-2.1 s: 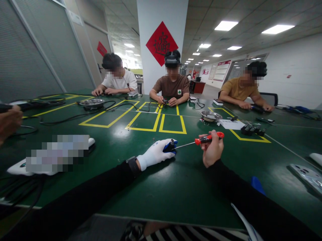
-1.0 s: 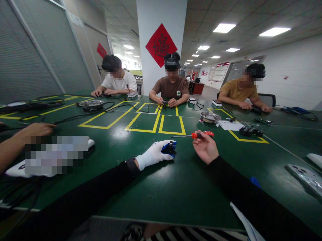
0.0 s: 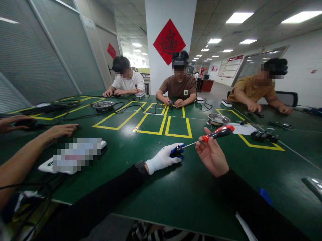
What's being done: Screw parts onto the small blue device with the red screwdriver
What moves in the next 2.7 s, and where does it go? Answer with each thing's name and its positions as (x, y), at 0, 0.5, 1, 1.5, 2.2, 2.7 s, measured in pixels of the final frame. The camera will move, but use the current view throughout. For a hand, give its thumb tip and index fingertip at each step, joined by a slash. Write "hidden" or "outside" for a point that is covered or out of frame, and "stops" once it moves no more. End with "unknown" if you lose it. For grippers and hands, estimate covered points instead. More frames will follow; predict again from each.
red and black screwdriver: (207, 137) (211, 151) (206, 153) (204, 156) (205, 147) (208, 151)
left hand: (182, 160)/(184, 145) (180, 160)/(182, 146) (180, 161)/(183, 147) (181, 160)/(183, 147) (181, 159)/(183, 152) (181, 159)/(183, 152)
right hand: (211, 136)/(207, 131) (206, 153)/(202, 147) (199, 155)/(195, 149) (195, 158)/(191, 151) (196, 150)/(196, 145) (194, 149)/(199, 147)

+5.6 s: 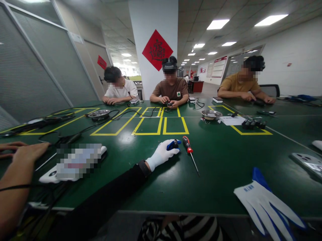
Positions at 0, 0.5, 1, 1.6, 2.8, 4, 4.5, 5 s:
red and black screwdriver: (190, 151) (190, 151) (190, 151) (190, 147) (199, 142) (201, 137) stops
white and blue work glove: (264, 203) (264, 203) (248, 193) (248, 177) stops

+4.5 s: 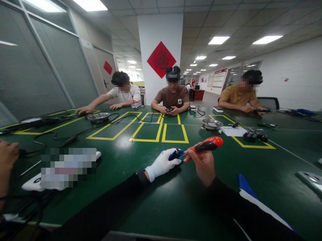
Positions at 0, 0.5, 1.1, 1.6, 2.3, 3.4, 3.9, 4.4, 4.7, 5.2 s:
red and black screwdriver: (200, 148) (200, 149) (200, 151) (200, 151) (202, 155) (201, 150) (200, 147) (204, 149) (201, 146) (200, 149)
right hand: (190, 150)/(193, 148) (191, 151)/(192, 146) (190, 154)/(187, 153) (190, 154)/(188, 149) (190, 154)/(192, 150) (191, 153)/(191, 149) (193, 152)/(194, 146) (196, 147)/(199, 144) (194, 150)/(198, 142) (193, 152)/(193, 145)

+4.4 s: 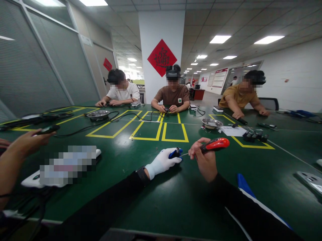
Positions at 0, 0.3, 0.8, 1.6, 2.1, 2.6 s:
right hand: (196, 145)/(199, 143) (194, 149)/(198, 141) (193, 150)/(193, 143) (190, 149)/(195, 145) (193, 148)/(193, 143) (194, 148)/(194, 139)

